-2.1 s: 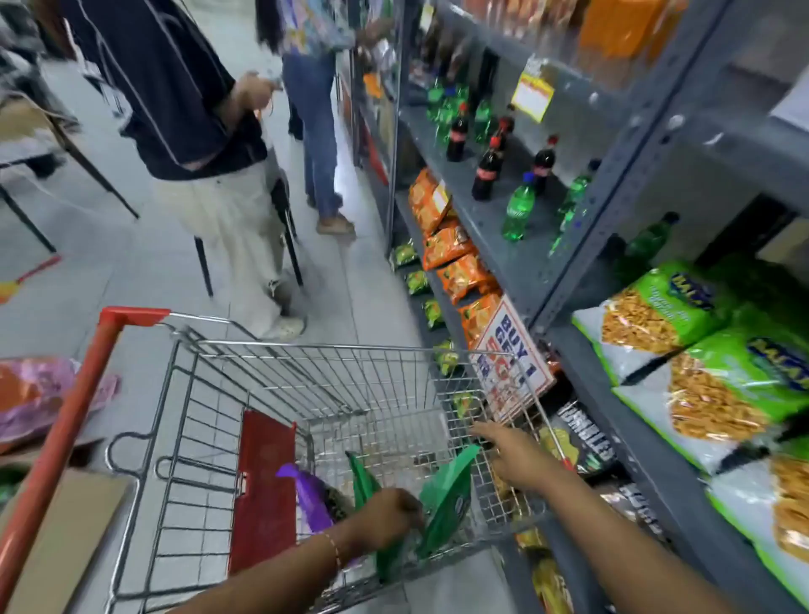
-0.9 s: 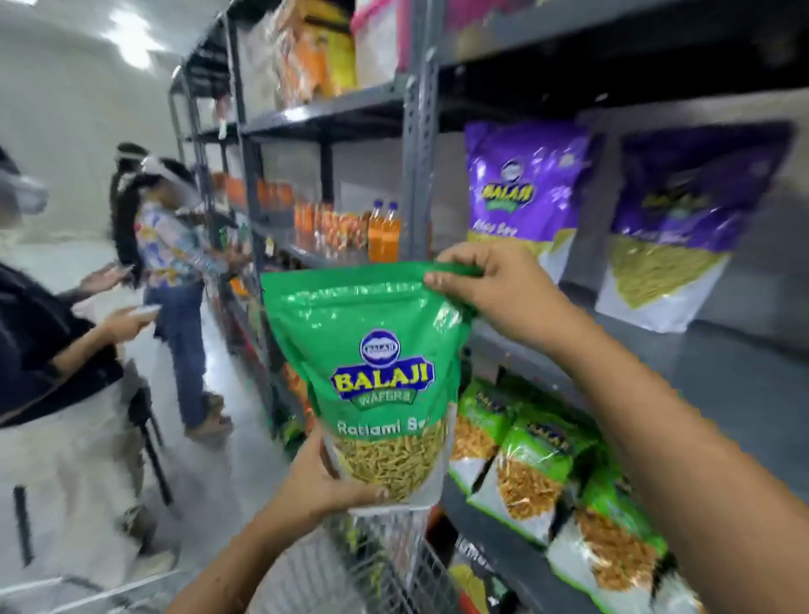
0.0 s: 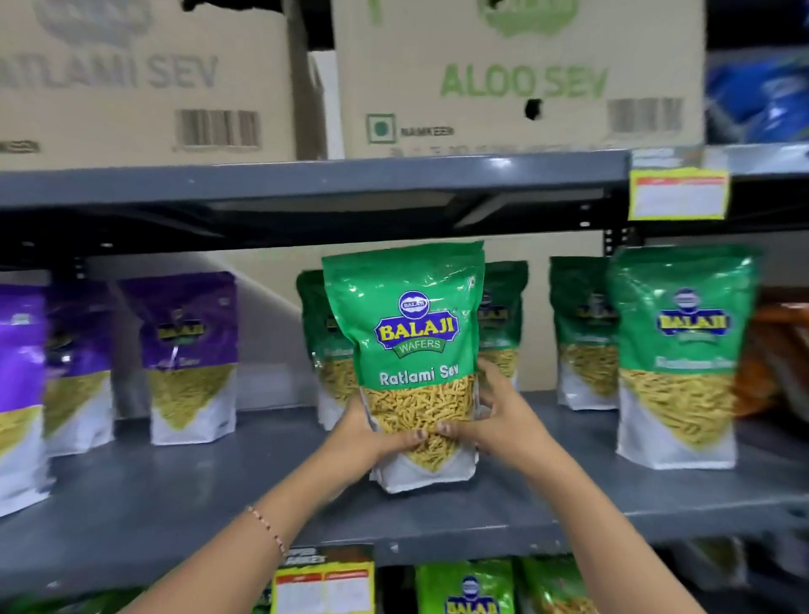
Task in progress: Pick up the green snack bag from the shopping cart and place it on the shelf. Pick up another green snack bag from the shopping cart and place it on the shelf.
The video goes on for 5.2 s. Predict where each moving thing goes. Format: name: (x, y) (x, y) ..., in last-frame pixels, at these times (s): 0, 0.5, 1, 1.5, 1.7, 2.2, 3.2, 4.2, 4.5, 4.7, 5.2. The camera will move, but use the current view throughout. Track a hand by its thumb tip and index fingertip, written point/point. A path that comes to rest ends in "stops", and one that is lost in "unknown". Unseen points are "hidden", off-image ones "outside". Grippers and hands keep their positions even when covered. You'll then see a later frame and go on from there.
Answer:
green Ratlami Sev bag: (413, 365) (456, 365) (465, 361) stops
green Ratlami Sev bag: hidden hidden hidden hidden hidden hidden outside (301, 378) (316, 375) (316, 374) hidden
left hand: (428, 443)/(395, 394) (480, 432)/(436, 379) (475, 428)/(445, 380) (312, 441)/(321, 414) outside unknown
right hand: (437, 436)/(457, 369) (476, 427)/(496, 364) (484, 422)/(502, 367) (450, 413)/(455, 378) outside outside outside (311, 447)/(341, 389) (325, 446)/(360, 386) (331, 443)/(366, 373) outside

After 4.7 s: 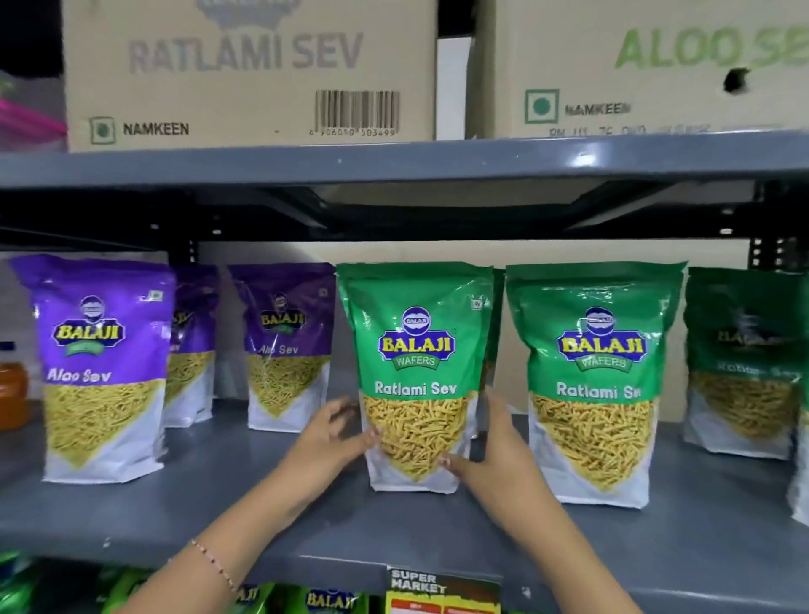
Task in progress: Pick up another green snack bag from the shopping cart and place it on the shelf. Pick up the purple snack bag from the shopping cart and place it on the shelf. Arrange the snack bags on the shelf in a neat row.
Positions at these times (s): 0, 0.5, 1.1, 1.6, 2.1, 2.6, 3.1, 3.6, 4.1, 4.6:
purple Aloo Sev bag: hidden hidden hidden hidden outside (200, 363) (240, 374) (223, 367) (231, 372) (231, 372)
left hand: (377, 438)/(367, 408) outside unknown
right hand: (439, 457)/(476, 382) outside unknown

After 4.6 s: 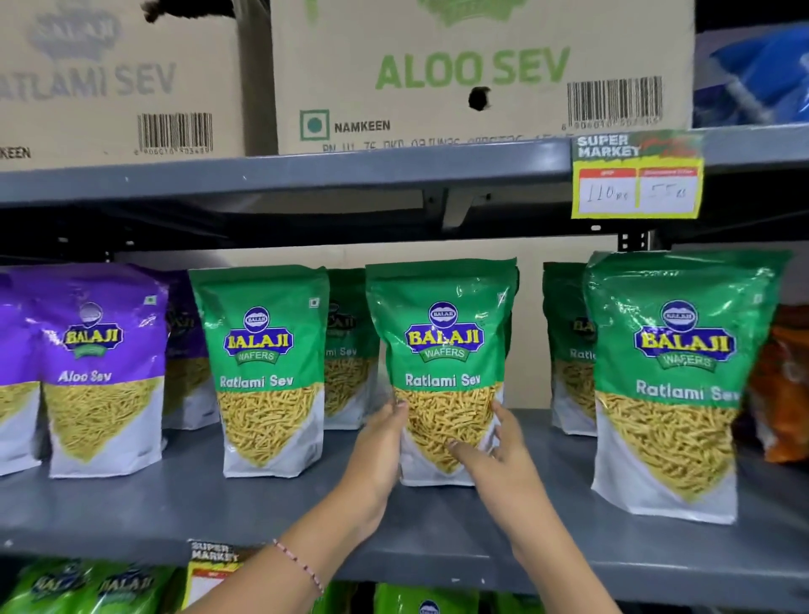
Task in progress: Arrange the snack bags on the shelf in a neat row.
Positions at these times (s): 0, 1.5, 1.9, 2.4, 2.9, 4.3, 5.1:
green Ratlami Sev bag: (444, 372) (502, 375) stops
green Ratlami Sev bag: (264, 371) (279, 373) (309, 376) (313, 375) (320, 375) (320, 375) (313, 375)
purple Aloo Sev bag: (101, 371) (101, 371) (101, 371) (101, 371) (101, 371) (113, 368) (119, 369)
left hand: (403, 403)/(409, 395) (233, 403)/(257, 402) (263, 405)/(282, 405) (235, 399)/(245, 398) (31, 410)/(60, 431) (61, 400)/(60, 390) (262, 395)/(296, 419)
right hand: (447, 445)/(483, 398) (288, 432)/(314, 391) (320, 433)/(354, 394) (324, 421)/(349, 380) (118, 434)/(158, 400) (126, 425)/(171, 392) (306, 457)/(346, 422)

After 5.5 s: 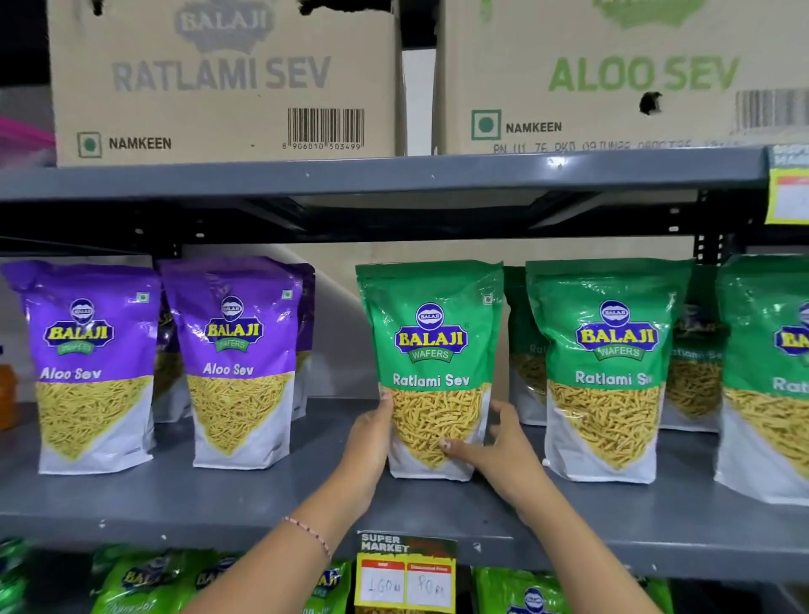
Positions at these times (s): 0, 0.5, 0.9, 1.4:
green Ratlami Sev bag: (607, 370) (602, 371) (576, 369) (573, 371)
left hand: (392, 388)/(409, 404) (581, 408)/(564, 407) (575, 424)/(574, 429) (582, 422)/(565, 428)
right hand: (441, 444)/(475, 408) (646, 443)/(689, 404) (633, 461)/(661, 426) (635, 458)/(662, 425)

